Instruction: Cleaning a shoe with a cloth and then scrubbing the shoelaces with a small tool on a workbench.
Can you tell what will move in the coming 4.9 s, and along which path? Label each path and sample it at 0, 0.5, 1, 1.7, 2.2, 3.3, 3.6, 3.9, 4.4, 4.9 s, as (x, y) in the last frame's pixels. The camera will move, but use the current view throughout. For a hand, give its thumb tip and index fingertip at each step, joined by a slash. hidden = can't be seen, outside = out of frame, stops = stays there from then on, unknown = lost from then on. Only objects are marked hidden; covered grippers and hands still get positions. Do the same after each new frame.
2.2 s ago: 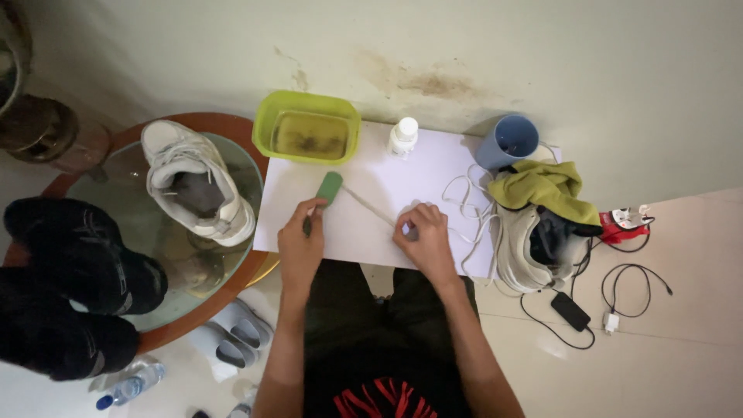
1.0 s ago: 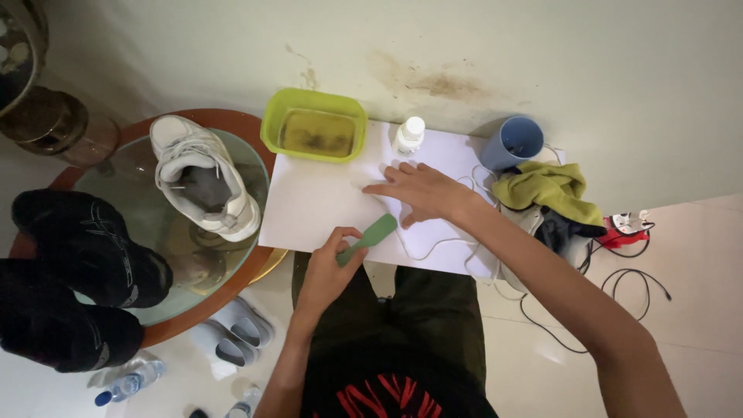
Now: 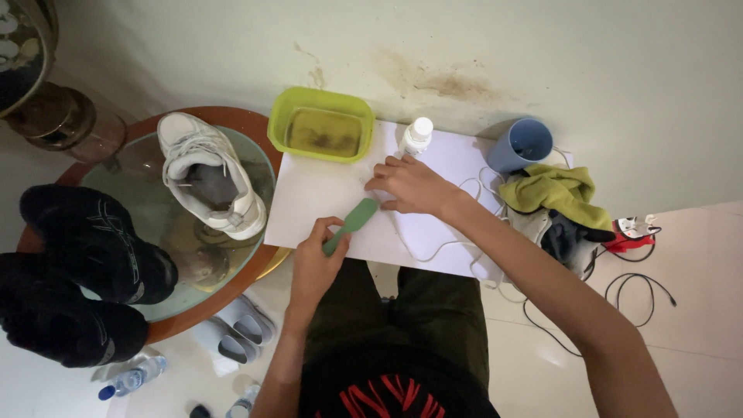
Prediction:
small green scrubbing brush: (353, 223) (356, 219) (359, 217) (371, 197) (378, 201) (344, 216) (374, 200) (368, 211) (377, 199) (370, 196)
left hand: (345, 236)/(340, 227) (349, 232)/(343, 223) (353, 232)/(348, 224) (367, 207)/(361, 210) (374, 209)/(370, 209) (340, 226)/(338, 221) (364, 210)/(362, 208) (357, 221)/(354, 219) (372, 206)/(370, 204) (365, 203)/(361, 202)

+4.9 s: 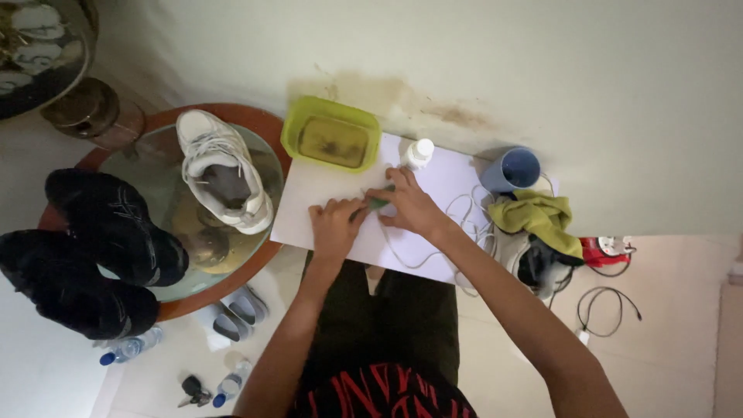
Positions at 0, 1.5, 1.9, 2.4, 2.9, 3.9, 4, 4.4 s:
small green scrubbing brush: (371, 206) (354, 225) (360, 219) (357, 217) (370, 212) (375, 206) stops
left hand: (366, 211)/(363, 210) (345, 234)/(343, 229) (352, 227)/(350, 222) (351, 223)/(349, 220) (362, 222)/(358, 218) (368, 212)/(367, 210) (364, 216)/(363, 214) (373, 216)/(371, 213)

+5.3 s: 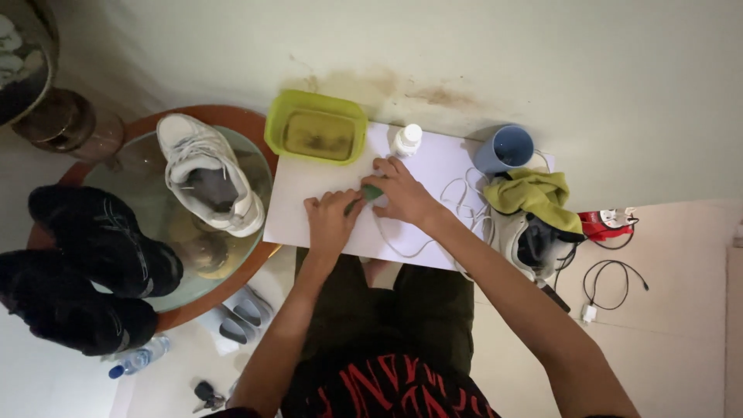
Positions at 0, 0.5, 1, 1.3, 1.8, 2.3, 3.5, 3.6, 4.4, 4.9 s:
small green scrubbing brush: (365, 195) (366, 194) (321, 204) (320, 203) (320, 205) (319, 204) (331, 212) (347, 215) (365, 200) (363, 200)
white shoelace: (404, 255) (406, 256) (402, 256) (400, 254) (393, 241) (393, 246) (401, 255) stops
left hand: (362, 203)/(358, 202) (361, 203)/(357, 202) (316, 216)/(311, 212) (316, 215)/(311, 214) (316, 215)/(311, 214) (315, 216)/(310, 214) (327, 223)/(322, 217) (341, 222)/(336, 217) (358, 212)/(355, 209) (359, 212)/(355, 210)
right hand: (377, 210)/(366, 184) (377, 209)/(366, 183) (377, 207)/(366, 189) (376, 203)/(377, 195) (372, 206)/(377, 207) (373, 205)/(377, 204) (379, 202)/(365, 186) stops

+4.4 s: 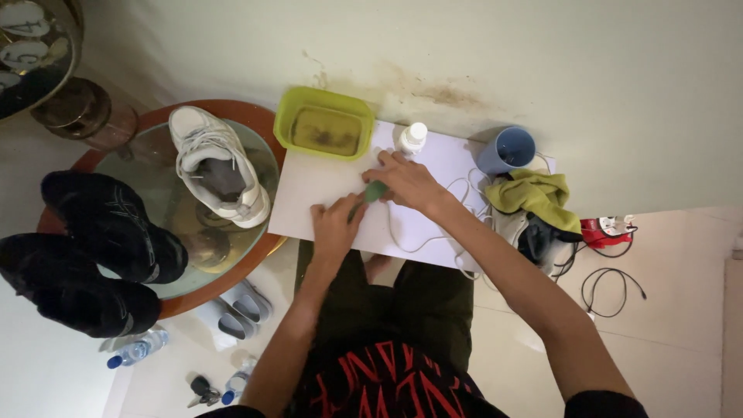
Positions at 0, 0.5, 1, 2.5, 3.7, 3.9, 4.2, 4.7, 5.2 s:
small green scrubbing brush: (369, 195) (368, 194) (365, 198) (340, 189) (360, 202) (365, 200) (371, 200) stops
left hand: (362, 206)/(359, 203) (363, 206)/(359, 204) (358, 207)/(354, 204) (336, 202)/(333, 197) (354, 211)/(351, 208) (361, 210)/(358, 206) (368, 208)/(366, 204) stops

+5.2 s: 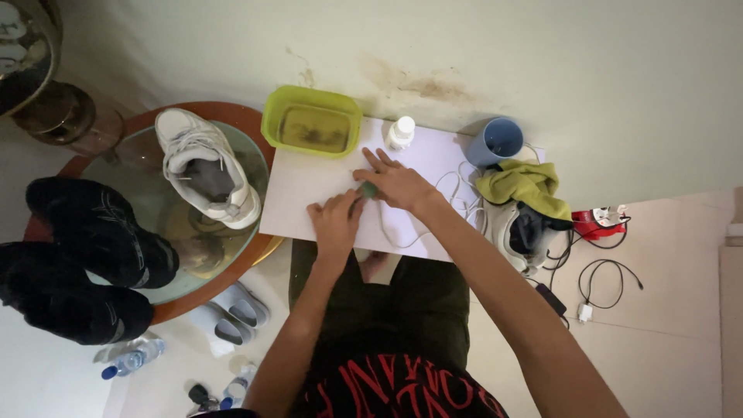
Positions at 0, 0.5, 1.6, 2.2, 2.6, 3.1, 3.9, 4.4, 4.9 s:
small green scrubbing brush: (363, 193) (365, 195) (360, 196) (350, 207) (331, 201) (330, 200) (337, 202) (340, 202) (353, 203)
white shoelace: (398, 246) (400, 247) (399, 245) (398, 247) (399, 246) (395, 227) (396, 243) stops
left hand: (360, 201)/(357, 200) (362, 200)/(359, 197) (355, 206)/(350, 205) (344, 218)/(340, 216) (327, 212)/(323, 209) (327, 211)/(322, 206) (333, 214)/(329, 209) (338, 215)/(335, 207) (347, 215)/(344, 210)
right hand: (378, 197)/(357, 178) (378, 197)/(358, 177) (373, 197)/(355, 177) (371, 198)/(353, 177) (369, 190)/(360, 173) (373, 213)/(375, 207) (377, 213)/(373, 201) (374, 218)/(379, 209) (385, 213)/(391, 213)

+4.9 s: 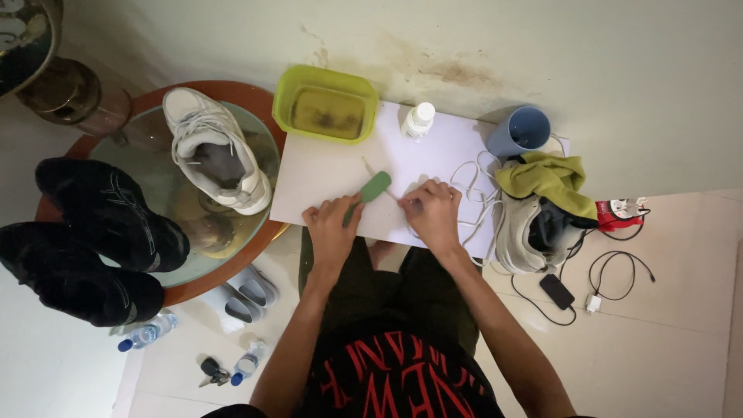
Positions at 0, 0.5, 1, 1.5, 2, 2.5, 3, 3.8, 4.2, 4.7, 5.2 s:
small green scrubbing brush: (368, 193) (362, 190) (355, 187) (355, 187) (353, 185) (335, 106) (342, 106) (333, 105) (338, 141) (389, 195) (384, 192)
left hand: (362, 205)/(359, 200) (357, 200)/(355, 198) (349, 196)/(349, 194) (350, 197)/(350, 195) (346, 195)/(346, 194) (326, 114)/(323, 105) (328, 111)/(330, 108) (323, 112)/(322, 105) (331, 156)/(327, 148) (380, 208)/(377, 207) (378, 203)/(374, 201)
right hand: (401, 204)/(407, 204) (395, 205)/(383, 186) (394, 208)/(381, 182) stops

